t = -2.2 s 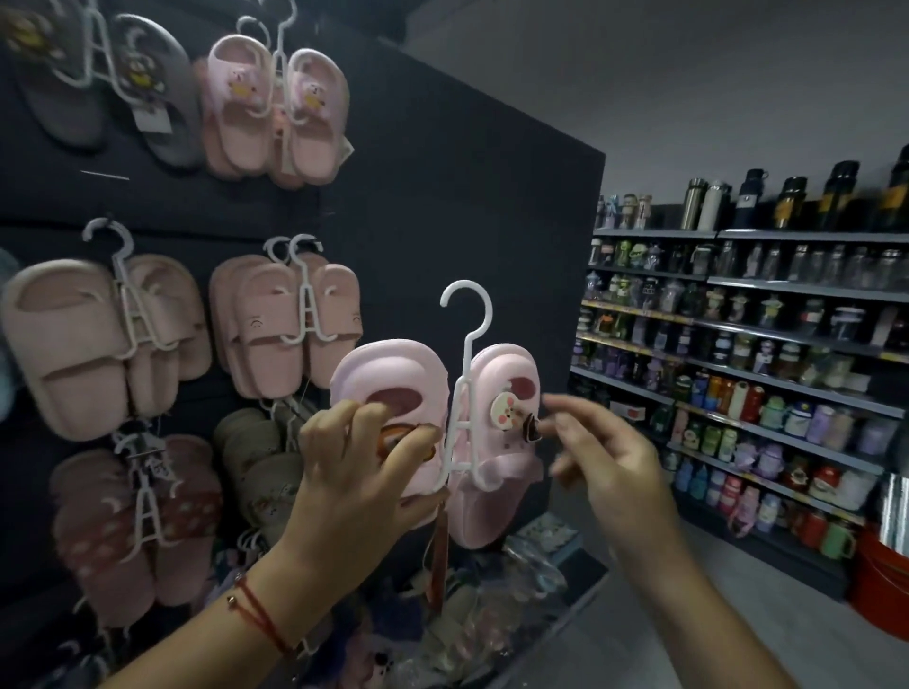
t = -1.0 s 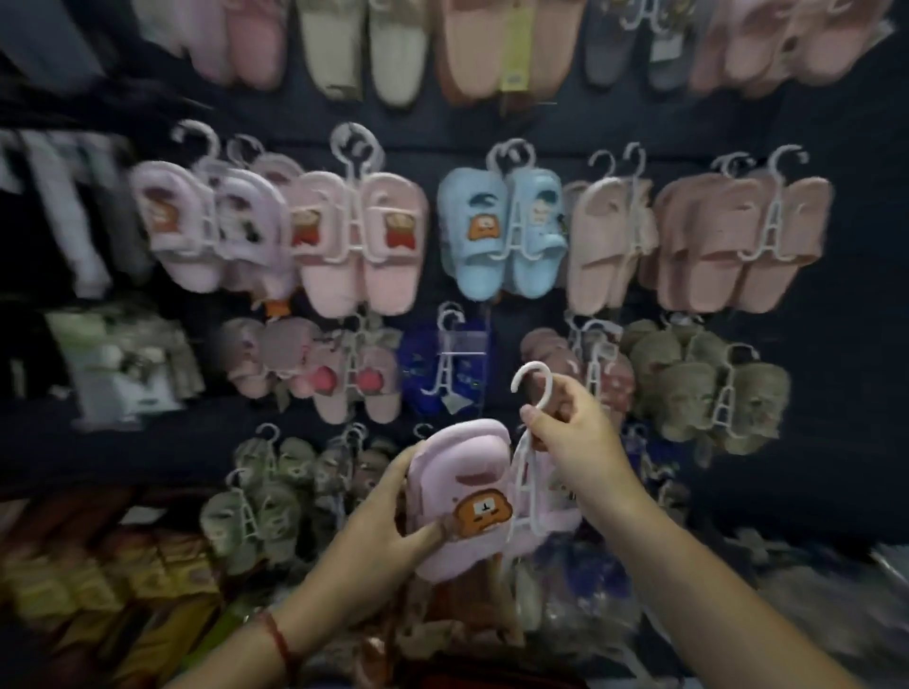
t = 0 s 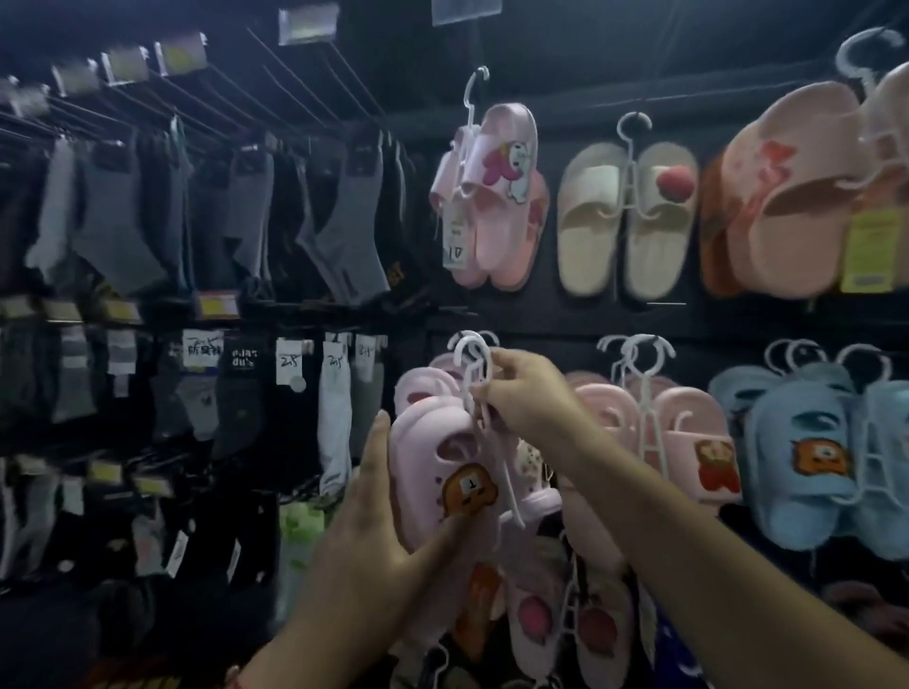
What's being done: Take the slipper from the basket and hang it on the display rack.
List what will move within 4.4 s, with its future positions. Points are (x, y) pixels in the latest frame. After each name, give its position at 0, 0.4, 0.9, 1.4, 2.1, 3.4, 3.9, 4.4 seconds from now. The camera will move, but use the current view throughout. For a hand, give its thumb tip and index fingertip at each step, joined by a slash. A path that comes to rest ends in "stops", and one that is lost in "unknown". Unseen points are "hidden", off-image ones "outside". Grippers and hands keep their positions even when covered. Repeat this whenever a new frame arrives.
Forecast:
pale pink cartoon clogs on hanger: (462, 483) (440, 441) (445, 444) (420, 431) hidden hidden hidden hidden
left hand: (476, 516)/(375, 405) (427, 422)/(388, 359) (435, 436)/(392, 372) (414, 470)/(415, 412) outside outside outside unknown
right hand: (477, 391)/(463, 383) (468, 364)/(458, 364) (462, 356)/(474, 364) (445, 417)/(461, 390) outside outside outside unknown

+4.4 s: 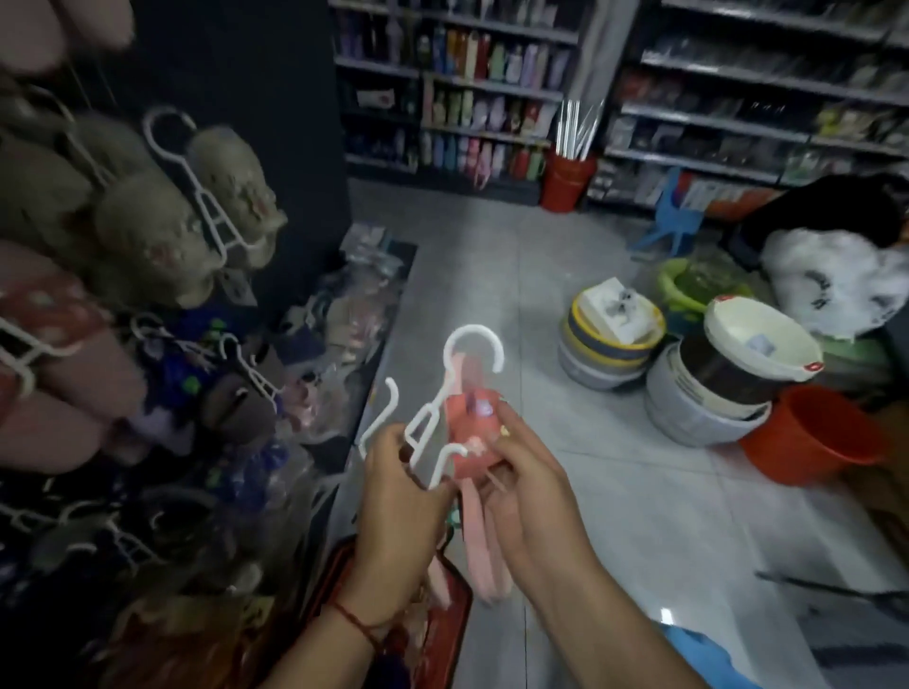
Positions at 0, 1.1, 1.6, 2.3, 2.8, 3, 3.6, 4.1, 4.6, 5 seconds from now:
pink slide with red patterned strap: (438, 561) (566, 499) (512, 456) (548, 451) (618, 318) (665, 289) (674, 242) (700, 270) (740, 259) (718, 246)
pink slide with red patterned strap: (477, 469) (647, 348) (692, 316) outside outside (879, 384) outside (905, 349) outside outside
white plastic shoe hanger: (429, 415) (620, 292) (666, 235) outside (879, 346) (809, 333) (784, 267) (755, 292) (801, 183) (782, 152)
left hand: (458, 484)/(437, 442) (606, 488)/(601, 426) (524, 434)/(510, 462) (579, 452)/(528, 394) (653, 325)/(590, 239) (724, 286)/(656, 167) (788, 205)/(733, 44) (762, 217)/(785, 54) (793, 309)/(761, 133) (873, 315)/outside
right hand: (477, 438)/(468, 398) (648, 262)/(627, 261) (717, 186)/(691, 190) outside outside/(895, 298) outside/(841, 288) (882, 208)/(821, 258) (840, 239)/(785, 282) outside/(827, 173) outside/(829, 123)

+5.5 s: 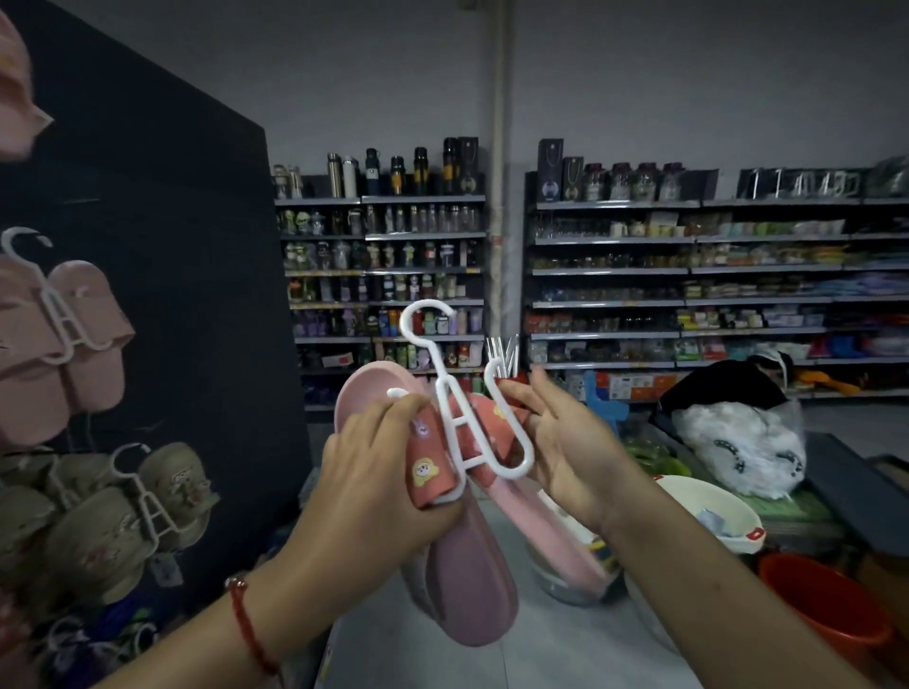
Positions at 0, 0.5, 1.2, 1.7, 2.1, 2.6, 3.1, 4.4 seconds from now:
pink slide with red patterned strap: (438, 497) (417, 519) (406, 529) (383, 473) (389, 456) (357, 508) outside outside
pink slide with red patterned strap: (518, 483) (505, 450) (454, 419) (458, 441) (461, 435) (443, 504) (299, 625) (44, 659)
white plastic shoe hanger: (457, 405) (464, 465) (430, 447) (405, 406) (430, 404) (396, 447) (242, 569) outside
left hand: (470, 499)/(438, 397) (452, 559)/(450, 458) (427, 548)/(415, 467) (400, 499)/(388, 428) (412, 503)/(413, 433) (397, 545)/(388, 469) (219, 653)/(53, 634) (12, 684)/outside
right hand: (524, 375)/(486, 391) (501, 395)/(502, 377) (443, 409)/(459, 399) (476, 444)/(490, 441) (494, 390)/(494, 394) (378, 411)/(385, 434) (222, 530)/(225, 556) outside

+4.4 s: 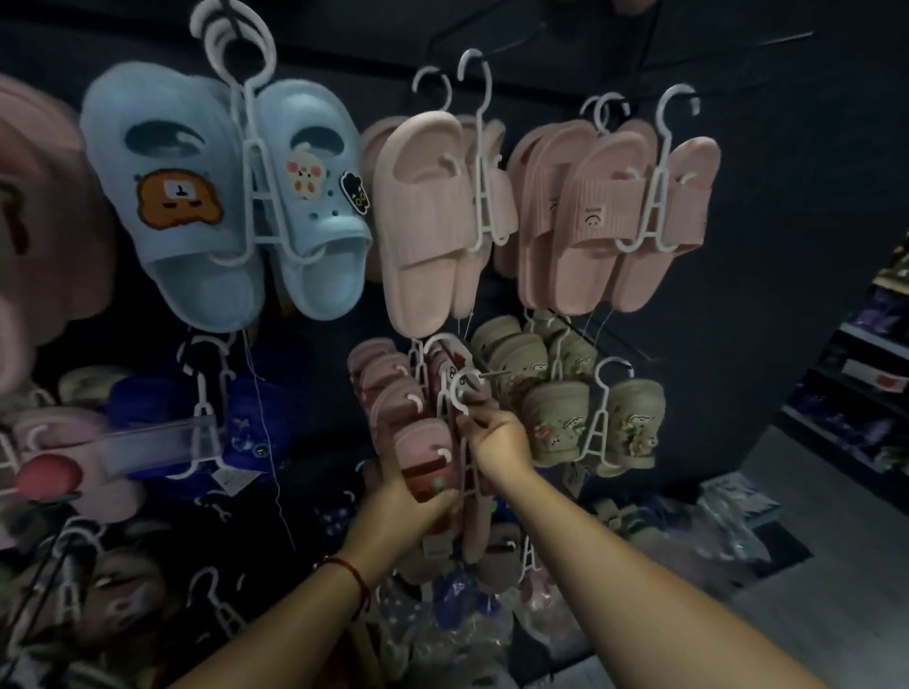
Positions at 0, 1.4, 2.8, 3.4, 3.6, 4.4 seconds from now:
pink slide with red patterned strap: (429, 483) hidden hidden hidden hidden (406, 520)
blue clog with astronaut charm: hidden outside outside outside outside (549, 612)
left hand: (456, 492)/(383, 418) outside outside outside outside outside/(636, 661)
right hand: (461, 418)/(459, 415) outside outside outside outside outside

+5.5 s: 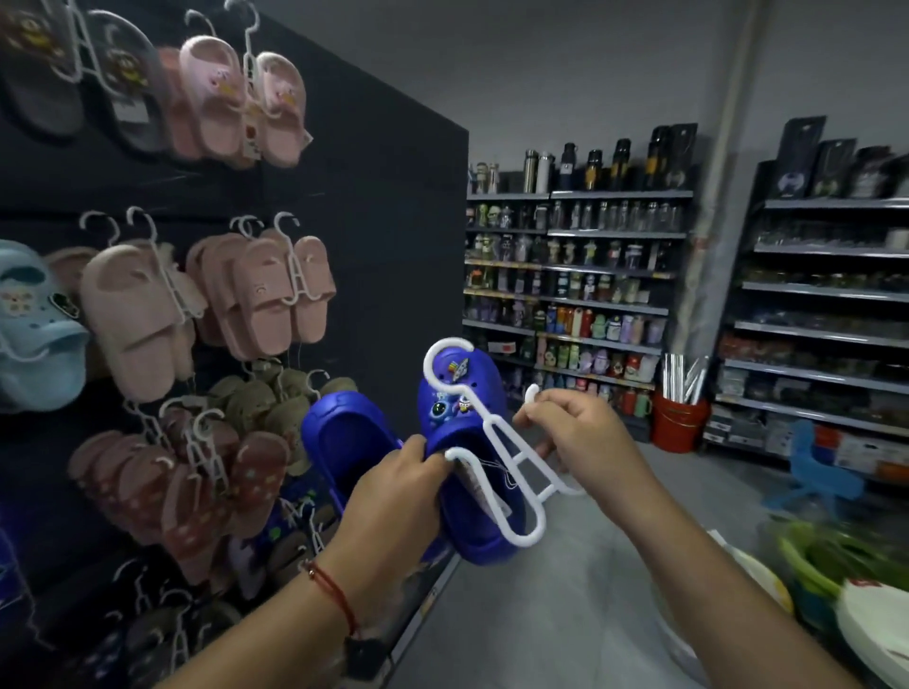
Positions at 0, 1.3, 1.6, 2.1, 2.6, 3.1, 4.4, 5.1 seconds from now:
blue clog with astronaut charm: (469, 448) (481, 347) (451, 382) (448, 392) (441, 418) (424, 421) (360, 490) (382, 510)
blue clog with astronaut charm: (355, 455) (448, 548) (465, 601) (437, 589) (443, 657) (479, 582) (451, 517) (441, 584)
white plastic shoe hanger: (500, 448) (538, 336) (509, 357) (495, 389) (485, 422) (470, 426) (415, 512) (443, 553)
left hand: (422, 502)/(443, 474) (422, 486)/(448, 461) (425, 461)/(436, 464) (466, 410)/(475, 412) (460, 434)/(459, 429) (443, 443)/(441, 438) (372, 523)/(374, 517) (400, 554)/(393, 518)
right hand: (530, 406)/(519, 430) (575, 329)/(552, 338) (545, 346)/(523, 359) (523, 385)/(505, 397) (460, 632)/(460, 675) (473, 614)/(469, 609) (465, 577)/(456, 505) (453, 562)/(431, 561)

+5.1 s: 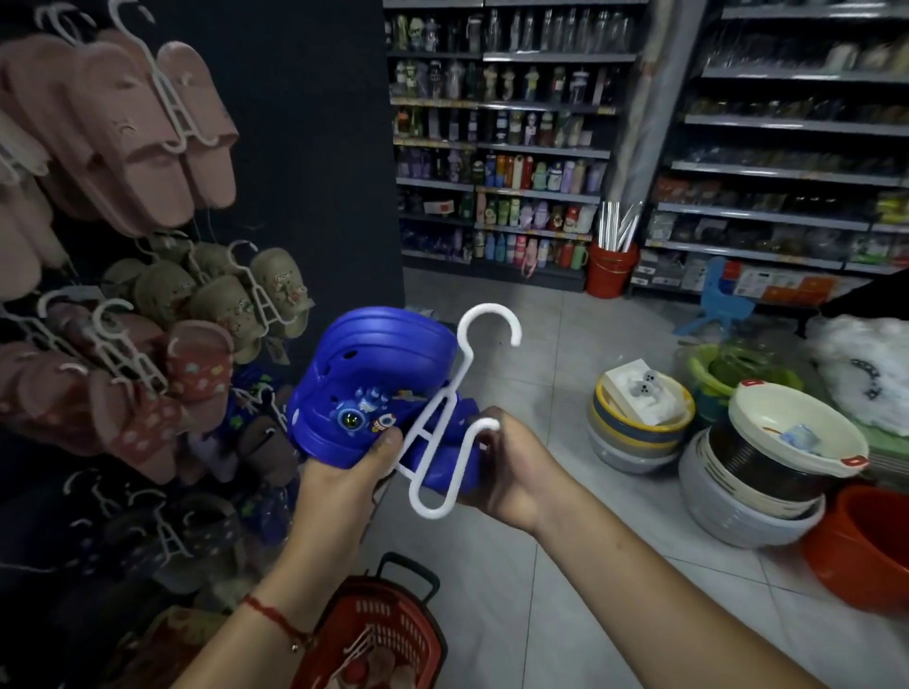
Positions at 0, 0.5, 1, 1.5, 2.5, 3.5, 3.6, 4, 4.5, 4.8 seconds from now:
blue clog with astronaut charm: (372, 386) (372, 407) (333, 416) (275, 424) (230, 412) (286, 455) (268, 481) (163, 573) outside outside
blue clog with astronaut charm: (447, 448) (480, 443) (474, 432) (440, 429) (364, 449) (360, 407) (338, 407) (242, 461) outside outside
white plastic shoe hanger: (447, 419) (435, 465) (399, 468) (360, 432) (309, 417) (327, 406) (306, 424) (203, 489) outside outside
left hand: (402, 427)/(385, 393) (383, 457)/(392, 425) (350, 460)/(351, 440) (315, 448)/(306, 441) (256, 423)/(286, 409) (363, 480)/(348, 483) (361, 509)/(340, 506) (158, 625)/(164, 687) outside outside
right hand: (457, 425)/(433, 428) (455, 414)/(445, 426) (463, 402)/(456, 418) (420, 432)/(453, 426) (378, 511)/(427, 429) (311, 377)/(310, 393) (286, 393)/(283, 405) (170, 465)/(144, 452) outside outside

